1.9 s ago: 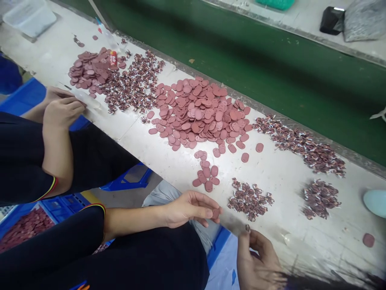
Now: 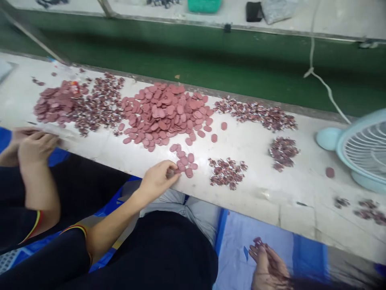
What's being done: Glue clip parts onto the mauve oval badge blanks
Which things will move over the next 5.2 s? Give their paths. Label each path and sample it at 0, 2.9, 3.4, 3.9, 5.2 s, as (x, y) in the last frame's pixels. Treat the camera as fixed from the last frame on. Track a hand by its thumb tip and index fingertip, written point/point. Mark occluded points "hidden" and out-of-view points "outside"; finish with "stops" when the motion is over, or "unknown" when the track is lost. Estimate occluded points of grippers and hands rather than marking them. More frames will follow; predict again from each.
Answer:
mauve oval badge blank: hidden (209, 205) (206, 204) (198, 194) (200, 196)
left hand: (179, 174)/(177, 169) (204, 208)/(212, 198) (201, 206)/(211, 197) (195, 197)/(201, 189) (198, 200)/(204, 192)

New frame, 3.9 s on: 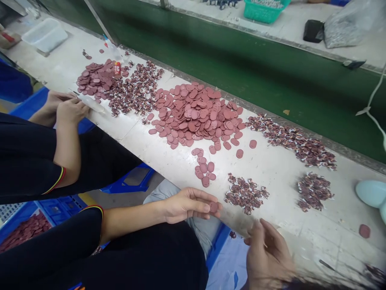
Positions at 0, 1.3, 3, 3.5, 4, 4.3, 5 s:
mauve oval badge blank: (213, 208) (216, 211) hidden (225, 243) (226, 241) (226, 240) hidden
left hand: (212, 211)/(217, 203) (215, 216)/(219, 207) (206, 190)/(207, 188) (210, 192)/(205, 188) (213, 194)/(207, 188) (207, 194)/(203, 189) (200, 188)/(204, 183)
right hand: (258, 222)/(260, 218) (251, 226)/(251, 222) unknown

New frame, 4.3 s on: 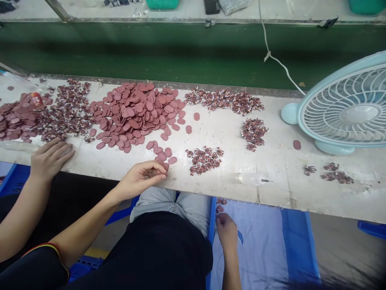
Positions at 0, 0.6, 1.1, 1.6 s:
mauve oval badge blank: (165, 168) (165, 166) (202, 213) (183, 200)
left hand: (167, 176)/(165, 174) (164, 174)/(167, 169) (184, 203)/(194, 201) (178, 200)/(187, 195)
right hand: (217, 212)/(218, 217) (222, 215)/(226, 219) (201, 217)/(207, 215) (182, 199)/(189, 200)

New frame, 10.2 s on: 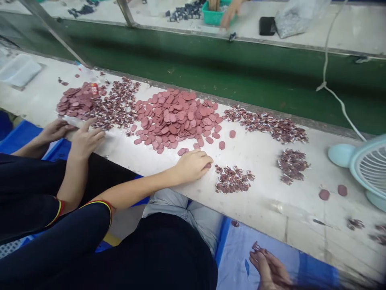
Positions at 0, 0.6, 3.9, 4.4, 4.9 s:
clear glue bottle with needle tip: (291, 211) (291, 211) (286, 214) (274, 210) (274, 210)
small metal clip: hidden hidden hidden (225, 200) (226, 214)
left hand: (207, 166)/(209, 165) (210, 182)/(206, 178) (203, 204)/(212, 199) (197, 200)/(206, 196) (203, 207)/(212, 200)

